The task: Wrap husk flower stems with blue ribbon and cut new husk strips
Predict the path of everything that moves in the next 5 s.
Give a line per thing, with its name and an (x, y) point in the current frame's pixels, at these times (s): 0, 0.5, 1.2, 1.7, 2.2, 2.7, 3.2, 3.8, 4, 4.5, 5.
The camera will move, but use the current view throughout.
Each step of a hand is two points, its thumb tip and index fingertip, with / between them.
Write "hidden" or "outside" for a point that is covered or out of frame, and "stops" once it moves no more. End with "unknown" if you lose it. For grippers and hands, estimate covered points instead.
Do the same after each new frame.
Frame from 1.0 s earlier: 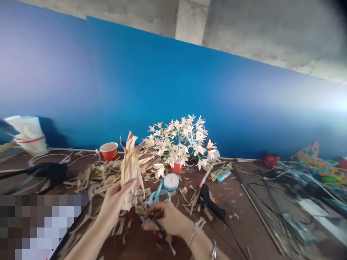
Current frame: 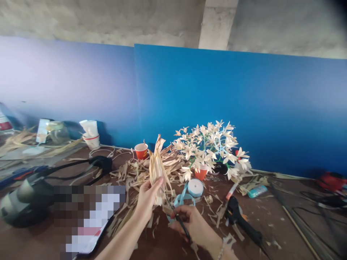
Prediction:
pale dried corn husk piece: (157, 175) (156, 176) (152, 174) (150, 173) (155, 175) (156, 178) (157, 179) (154, 174) (156, 175) (157, 178) (159, 179)
black-handled scissors: (178, 219) (176, 217) (151, 235) (179, 213) (177, 215) (176, 215) (174, 214) (178, 204) (176, 207) stops
left hand: (162, 179)/(163, 179) (163, 180)/(163, 182) (160, 179)/(158, 182) (156, 177)/(154, 177) (160, 178)/(159, 179) (162, 179)/(162, 180) (163, 180)/(163, 183) (159, 177)/(158, 179) (161, 179)/(160, 181) (161, 180)/(158, 184) (163, 182)/(162, 185)
right hand: (170, 226)/(173, 220) (167, 223)/(171, 218) outside/(149, 243) (171, 216)/(172, 213) (169, 219)/(171, 214) (167, 219)/(169, 213) (165, 219)/(168, 214) (174, 215)/(174, 211) (174, 217)/(173, 213) stops

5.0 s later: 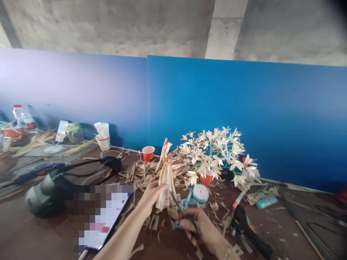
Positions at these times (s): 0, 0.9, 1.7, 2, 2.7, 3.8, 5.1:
pale dried corn husk piece: (165, 182) (168, 185) (169, 185) (169, 185) (172, 189) (160, 179) (168, 187)
black-handled scissors: (182, 213) (183, 215) (184, 214) (184, 214) (192, 210) (182, 210) (184, 216)
left hand: (169, 185)/(168, 188) (170, 188)/(168, 190) (169, 187)/(166, 188) (170, 187)/(167, 189) (179, 194)/(177, 192) (165, 180)/(163, 181) (170, 185)/(169, 186)
right hand: (181, 221)/(178, 220) (183, 221)/(179, 223) (184, 219)/(180, 222) (184, 220)/(181, 222) (188, 213)/(190, 204) (183, 219)/(179, 210) (175, 221)/(176, 217)

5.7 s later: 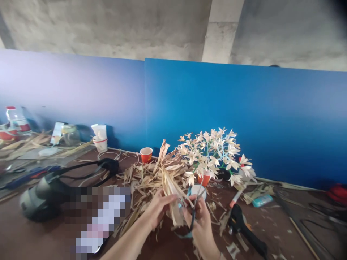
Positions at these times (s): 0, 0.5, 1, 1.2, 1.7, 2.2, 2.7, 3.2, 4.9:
pale dried corn husk piece: (172, 195) (161, 185) (170, 193) (156, 185) (157, 187) (155, 189) (153, 177) (159, 178) (157, 181)
black-handled scissors: (195, 208) (191, 205) (194, 206) (193, 205) (178, 216) (180, 215) (177, 218) (179, 214) (174, 216)
left hand: (177, 196)/(176, 192) (167, 184)/(164, 183) (180, 202)/(178, 200) (171, 188)/(170, 188) (170, 188)/(171, 191) (169, 189)/(171, 195) (163, 181)/(159, 188) (170, 184)/(171, 184) (167, 182)/(166, 185)
right hand: (185, 209)/(189, 202) (186, 208)/(188, 201) (187, 210)/(190, 201) (186, 208)/(188, 202) (170, 220)/(173, 219) (171, 214)/(175, 216) (168, 224)/(171, 225) (172, 219)/(172, 222) (167, 223)/(170, 226)

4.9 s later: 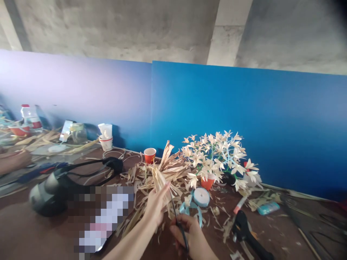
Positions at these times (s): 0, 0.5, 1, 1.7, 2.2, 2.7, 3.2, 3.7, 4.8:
right hand: (170, 225)/(172, 228) (171, 224)/(172, 226) (172, 223)/(173, 227) (171, 224)/(172, 228) (171, 223)/(173, 228) (174, 225)/(175, 228) (172, 224)/(174, 227) (175, 226)/(176, 229) (176, 228)/(178, 230)

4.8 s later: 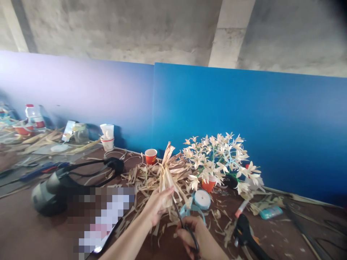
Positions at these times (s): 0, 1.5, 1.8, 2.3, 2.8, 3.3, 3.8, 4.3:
right hand: (177, 230)/(178, 233) (178, 236)/(178, 237) (176, 236)/(176, 238) (177, 236)/(177, 237) (178, 237)/(177, 237) (177, 232)/(178, 236) stops

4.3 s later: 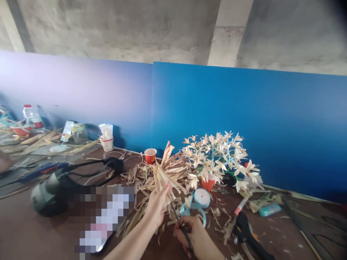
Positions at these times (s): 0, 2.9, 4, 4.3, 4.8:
pale dried corn husk piece: (162, 180) (171, 189) (163, 183) stops
left hand: (169, 183)/(169, 188) (175, 192)/(171, 194) (170, 185)/(166, 191) (170, 186)/(167, 193) (169, 187)/(167, 194)

